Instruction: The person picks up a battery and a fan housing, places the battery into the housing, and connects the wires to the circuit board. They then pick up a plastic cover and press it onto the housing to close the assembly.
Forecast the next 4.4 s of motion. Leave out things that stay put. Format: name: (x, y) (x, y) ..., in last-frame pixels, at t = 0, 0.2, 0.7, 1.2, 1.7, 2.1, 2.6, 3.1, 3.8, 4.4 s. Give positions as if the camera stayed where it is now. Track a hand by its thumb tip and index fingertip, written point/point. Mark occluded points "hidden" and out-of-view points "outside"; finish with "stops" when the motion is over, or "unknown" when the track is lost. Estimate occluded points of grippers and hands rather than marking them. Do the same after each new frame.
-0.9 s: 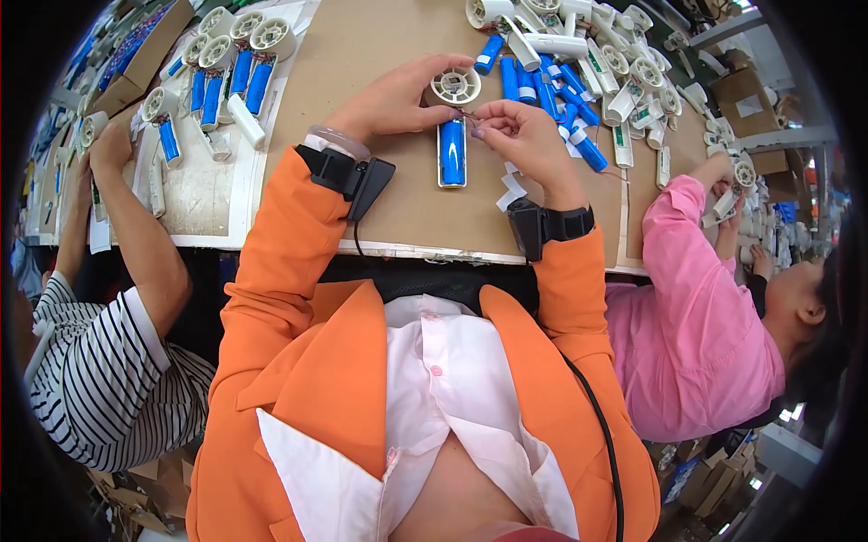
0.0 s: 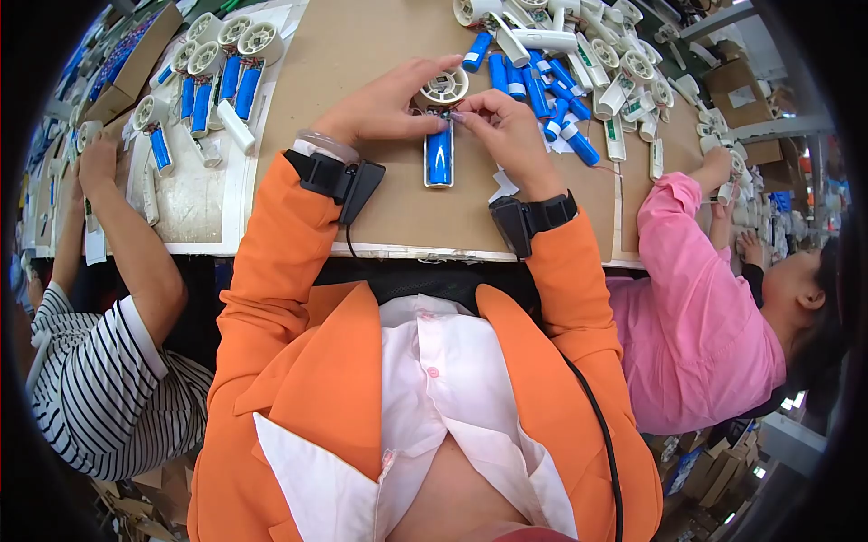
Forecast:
white fan housing with blue battery: (439, 126) (435, 124) (436, 123) (439, 123) (439, 123) (439, 123) (439, 122) (440, 123) (436, 121) (300, 92)
left hand: (439, 126)/(460, 60) (439, 132)/(460, 58) (443, 134)/(461, 55) (446, 136)/(462, 54) (446, 134)/(463, 53) (445, 137)/(460, 57) (447, 136)/(461, 56) (444, 137)/(461, 57) (446, 130)/(459, 57) (314, 70)/(324, 36)
right hand: (458, 116)/(458, 109) (453, 118)/(453, 112) (453, 117)/(453, 111) (459, 118)/(460, 112) (459, 115)/(461, 108) (456, 119)/(455, 112) (464, 118)/(463, 111) (458, 119)/(460, 113) (456, 116)/(456, 111) (497, 90)/(499, 84)

